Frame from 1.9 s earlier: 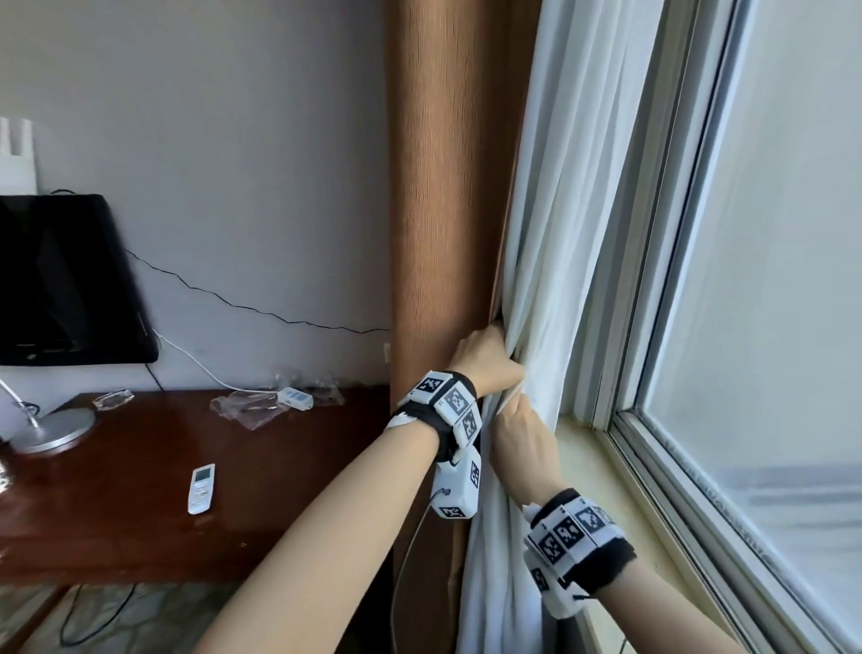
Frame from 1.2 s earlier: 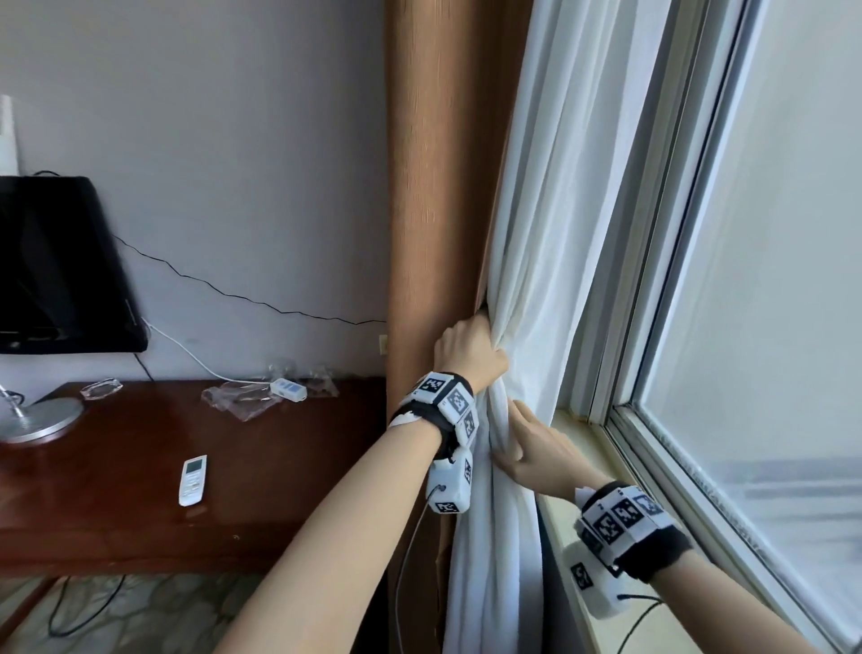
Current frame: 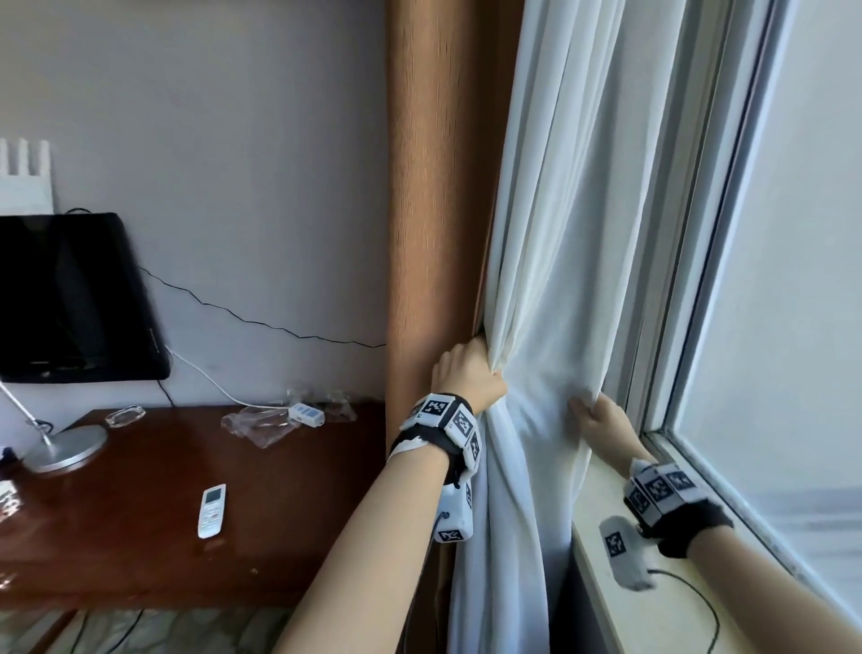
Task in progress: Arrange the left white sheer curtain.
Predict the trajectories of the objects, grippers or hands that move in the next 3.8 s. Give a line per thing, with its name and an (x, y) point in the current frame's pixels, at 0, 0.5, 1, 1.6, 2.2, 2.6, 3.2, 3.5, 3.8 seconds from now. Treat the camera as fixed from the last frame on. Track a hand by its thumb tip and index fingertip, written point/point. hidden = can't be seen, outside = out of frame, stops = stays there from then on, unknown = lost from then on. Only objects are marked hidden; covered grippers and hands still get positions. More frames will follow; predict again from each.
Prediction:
white sheer curtain: (541, 324) (551, 331) (563, 355) (540, 376) (515, 417) (528, 415) stops
left hand: (493, 368)/(484, 355) (506, 376)/(492, 357) (586, 369)/(546, 349) (506, 371)/(488, 361) (503, 367)/(482, 349) (538, 381)/(507, 361) (539, 374)/(511, 350) (484, 364)/(467, 348) (492, 369)/(476, 354)
right hand: (574, 402)/(573, 412) (555, 469)/(562, 458) (546, 468)/(552, 465) (563, 461)/(549, 435) (531, 388)/(531, 391) (521, 389)/(543, 360) (542, 397)/(537, 383) (583, 385)/(591, 385) (569, 424)/(569, 415)

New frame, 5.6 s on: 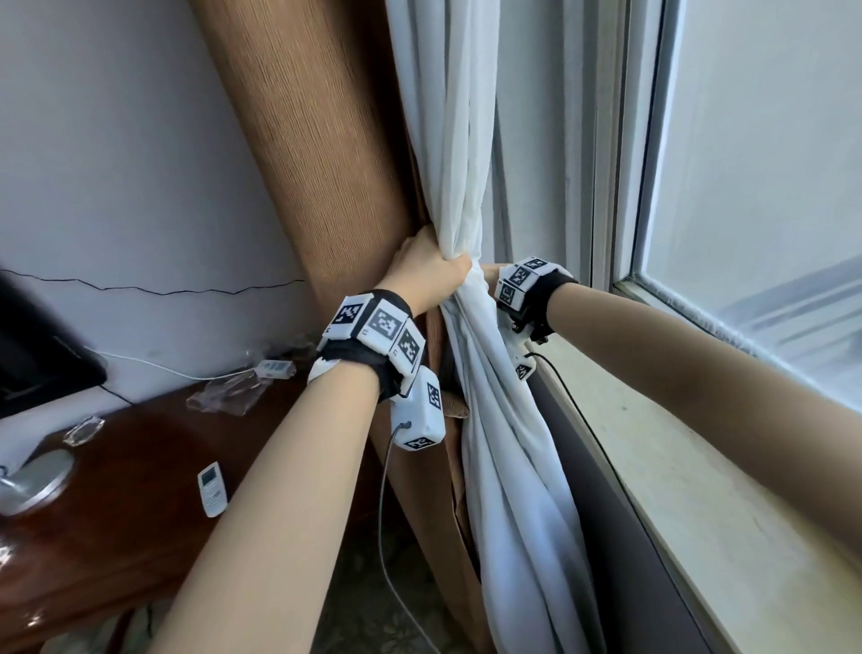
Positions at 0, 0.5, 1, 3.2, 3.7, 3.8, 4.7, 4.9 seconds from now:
white sheer curtain: hidden (457, 300) (499, 286) (437, 295) (482, 264) (493, 253) (484, 255) (461, 268)

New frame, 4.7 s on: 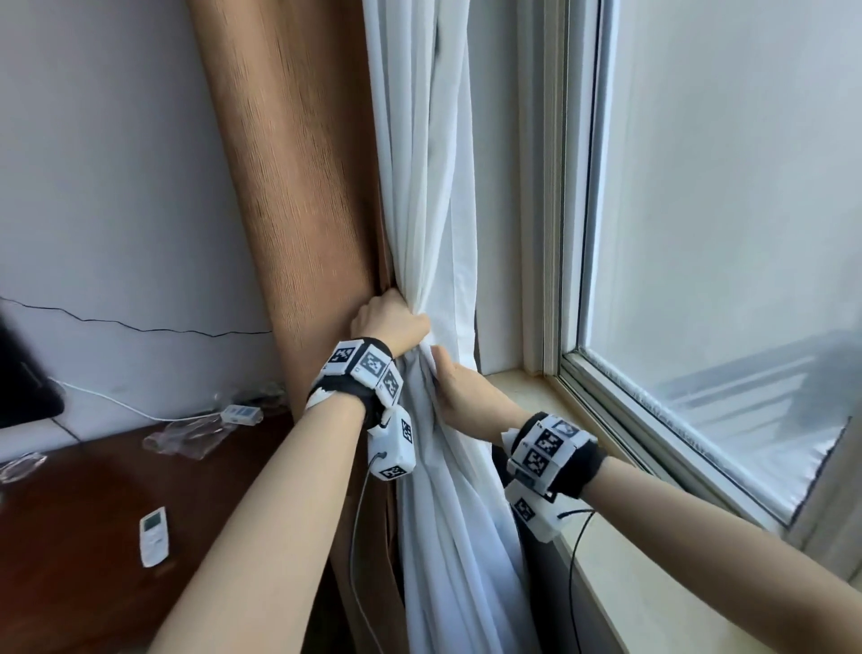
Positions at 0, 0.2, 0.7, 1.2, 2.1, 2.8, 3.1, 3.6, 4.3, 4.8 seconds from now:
white sheer curtain: (444, 317) (425, 326) (415, 348) (428, 329) (433, 302) (428, 297) (425, 296) (428, 295) (430, 300) (436, 294)
brown curtain: (323, 276) (323, 276) (323, 276) (311, 284) (342, 305) (334, 301) (334, 300) (347, 297) (343, 308) (345, 305)
left hand: (418, 317)/(401, 306) (401, 319)/(387, 309) (402, 315)/(389, 305) (393, 313)/(384, 301) (443, 315)/(421, 308) (430, 319)/(419, 312) (427, 317)/(414, 310) (432, 317)/(418, 309) (431, 314)/(417, 302) (435, 317)/(424, 308)
right hand: (441, 392)/(431, 370) (441, 383)/(435, 367) (411, 343)/(422, 329) (486, 344)/(479, 340) (445, 367)/(436, 329) (423, 428)/(452, 457) (410, 442)/(427, 464) (396, 465)/(392, 467) (413, 435)/(400, 440) (418, 474)/(419, 468)

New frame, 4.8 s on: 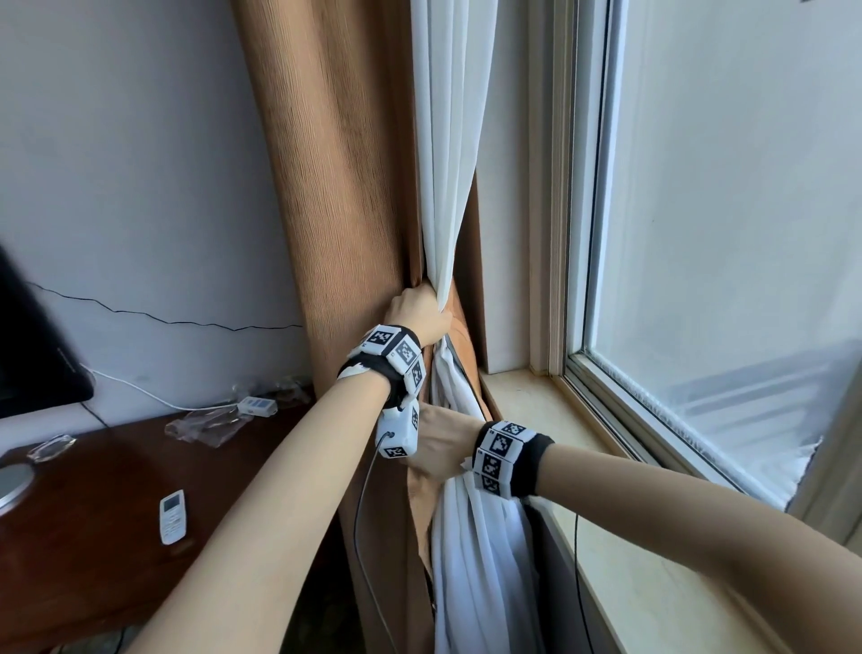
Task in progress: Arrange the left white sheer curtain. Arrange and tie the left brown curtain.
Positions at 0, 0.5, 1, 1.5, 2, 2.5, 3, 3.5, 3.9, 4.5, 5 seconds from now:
white sheer curtain: (443, 290) (433, 288) (441, 288) (444, 287) (468, 282) (471, 281) (469, 284) (473, 276) (471, 275) (489, 261) (497, 259)
brown curtain: (357, 290) (345, 286) (358, 290) (366, 290) (388, 291) (389, 319) (388, 323) (391, 313) (391, 312) (402, 332) (420, 328)
left hand: (442, 311)/(432, 302) (434, 312)/(421, 302) (443, 306)/(434, 300) (453, 315)/(442, 292) (437, 324)/(452, 272) (370, 351)/(322, 327) (405, 371)/(390, 335) (451, 374)/(432, 344) (459, 395)/(456, 362) (351, 340)/(284, 308) (366, 344)/(353, 343)
right hand: (422, 458)/(422, 453) (428, 446)/(415, 432) (413, 342)/(442, 287) (429, 335)/(441, 303) (450, 335)/(451, 301) (459, 338)/(456, 300) (458, 340)/(456, 300) (466, 341)/(460, 304) (432, 342)/(456, 308) (475, 343)/(464, 311) (480, 341)/(474, 314)

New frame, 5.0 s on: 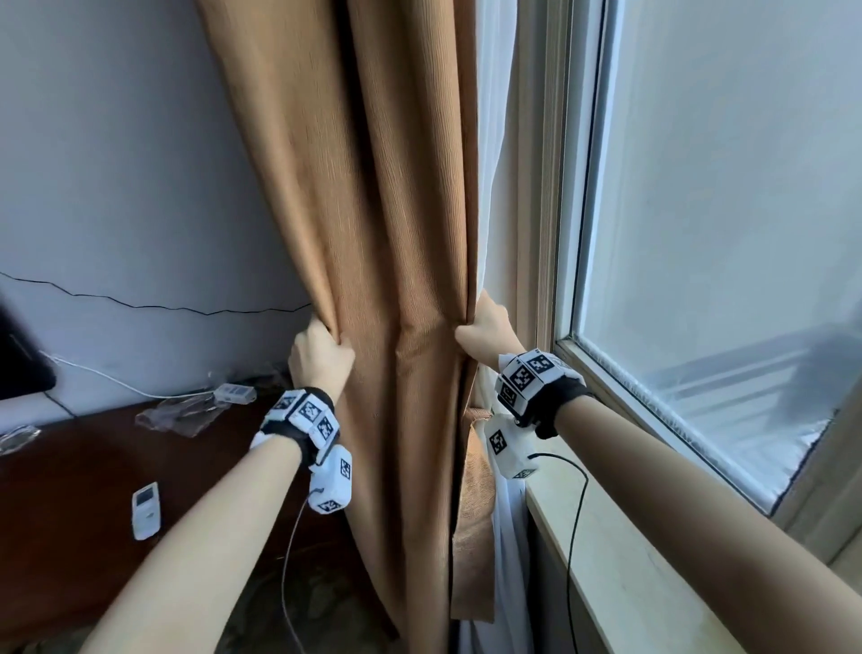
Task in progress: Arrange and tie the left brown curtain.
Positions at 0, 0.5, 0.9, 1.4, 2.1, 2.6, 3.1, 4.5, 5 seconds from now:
white sheer curtain: (483, 243) (477, 244) (489, 234) (500, 217) (451, 540) (417, 549) (365, 567) (428, 564) (432, 565)
brown curtain: (401, 317) (412, 320) (415, 305) (417, 295) (417, 315) (391, 326) (369, 312) (404, 291) (398, 292)
left hand: (343, 334)/(329, 333) (449, 373)/(444, 343) (468, 378)/(475, 359) (338, 334)/(328, 321) (367, 310)/(371, 299) (334, 320)/(336, 320) (348, 330)/(355, 331) (364, 335)/(372, 340) (350, 330)/(353, 327)
right hand: (466, 331)/(460, 302) (459, 335)/(456, 301) (445, 327)/(464, 296) (469, 326)/(468, 298) (443, 327)/(457, 301) (431, 328)/(442, 304) (345, 339)/(404, 303) (441, 319)/(450, 324) (442, 321)/(447, 336)

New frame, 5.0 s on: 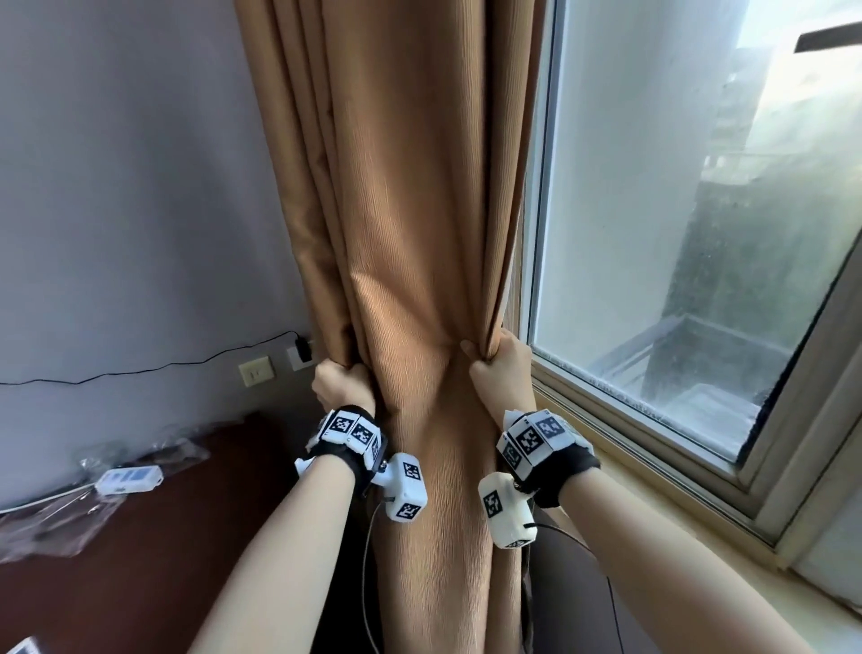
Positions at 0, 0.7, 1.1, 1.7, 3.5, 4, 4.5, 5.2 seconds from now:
white sheer curtain: (531, 598) (537, 597) (537, 599) hidden (551, 585) (558, 603) (550, 616) (549, 632)
brown curtain: (411, 324) (420, 324) (419, 324) (397, 323) (427, 308) (417, 318) (417, 334) (434, 343)
left hand: (354, 371)/(351, 368) (395, 344)/(403, 335) (361, 340)/(369, 338) (226, 356)/(235, 362) (507, 389)/(497, 368) (503, 417)/(508, 394) (341, 359)/(301, 348) (505, 407)/(493, 403)
right hand: (469, 347)/(482, 362) (481, 348)/(491, 356) (485, 345)/(498, 359) (517, 337)/(522, 349) (498, 364)/(496, 358) (495, 361)/(489, 335) (495, 357)/(490, 326) (497, 365)/(492, 337)

